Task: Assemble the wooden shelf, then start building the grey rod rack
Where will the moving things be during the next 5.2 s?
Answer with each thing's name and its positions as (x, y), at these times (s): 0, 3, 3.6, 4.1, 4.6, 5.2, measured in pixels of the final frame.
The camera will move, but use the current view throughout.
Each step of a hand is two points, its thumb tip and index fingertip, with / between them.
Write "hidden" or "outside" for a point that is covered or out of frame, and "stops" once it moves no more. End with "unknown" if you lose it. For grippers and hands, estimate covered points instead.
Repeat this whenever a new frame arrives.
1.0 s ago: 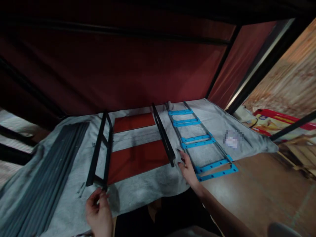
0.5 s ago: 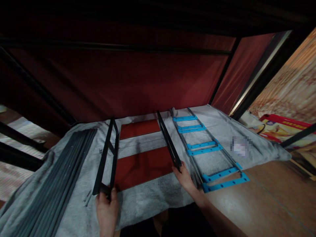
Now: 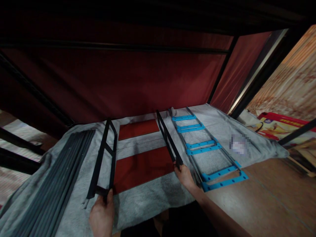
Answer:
left hand: (111, 192)/(109, 197) (117, 195)/(111, 204) (116, 197)/(111, 202) (115, 199)/(113, 200) (118, 202)/(112, 197) (116, 204)/(114, 199)
right hand: (176, 167)/(173, 163) (180, 165)/(179, 163) (179, 164)/(181, 167) unknown

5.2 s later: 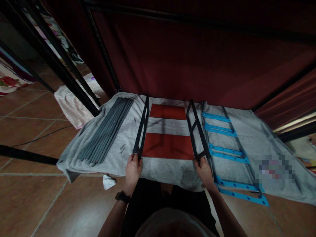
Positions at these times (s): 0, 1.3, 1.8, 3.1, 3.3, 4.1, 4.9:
left hand: (140, 159)/(139, 155) (138, 158)/(137, 156) (139, 157)/(136, 157) (198, 153)/(199, 152) stops

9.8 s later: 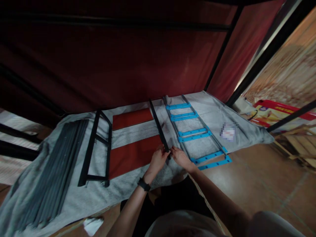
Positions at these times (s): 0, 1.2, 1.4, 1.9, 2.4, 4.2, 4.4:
left hand: (168, 151)/(169, 147) (100, 187)/(105, 182) (101, 185)/(107, 181) stops
right hand: (172, 154)/(169, 154) (112, 183)/(106, 173) (101, 183)/(102, 180) (104, 182)/(102, 180) stops

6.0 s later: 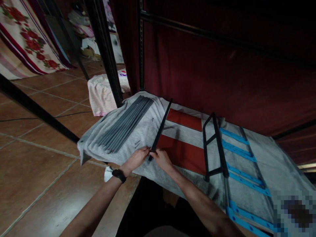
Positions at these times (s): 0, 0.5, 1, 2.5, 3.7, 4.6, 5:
right hand: (151, 154)/(149, 151) (151, 154)/(150, 152) (151, 153)/(150, 151) (151, 153)/(150, 151) (173, 172)/(168, 167) (216, 182)/(212, 176) (212, 176)/(208, 174)

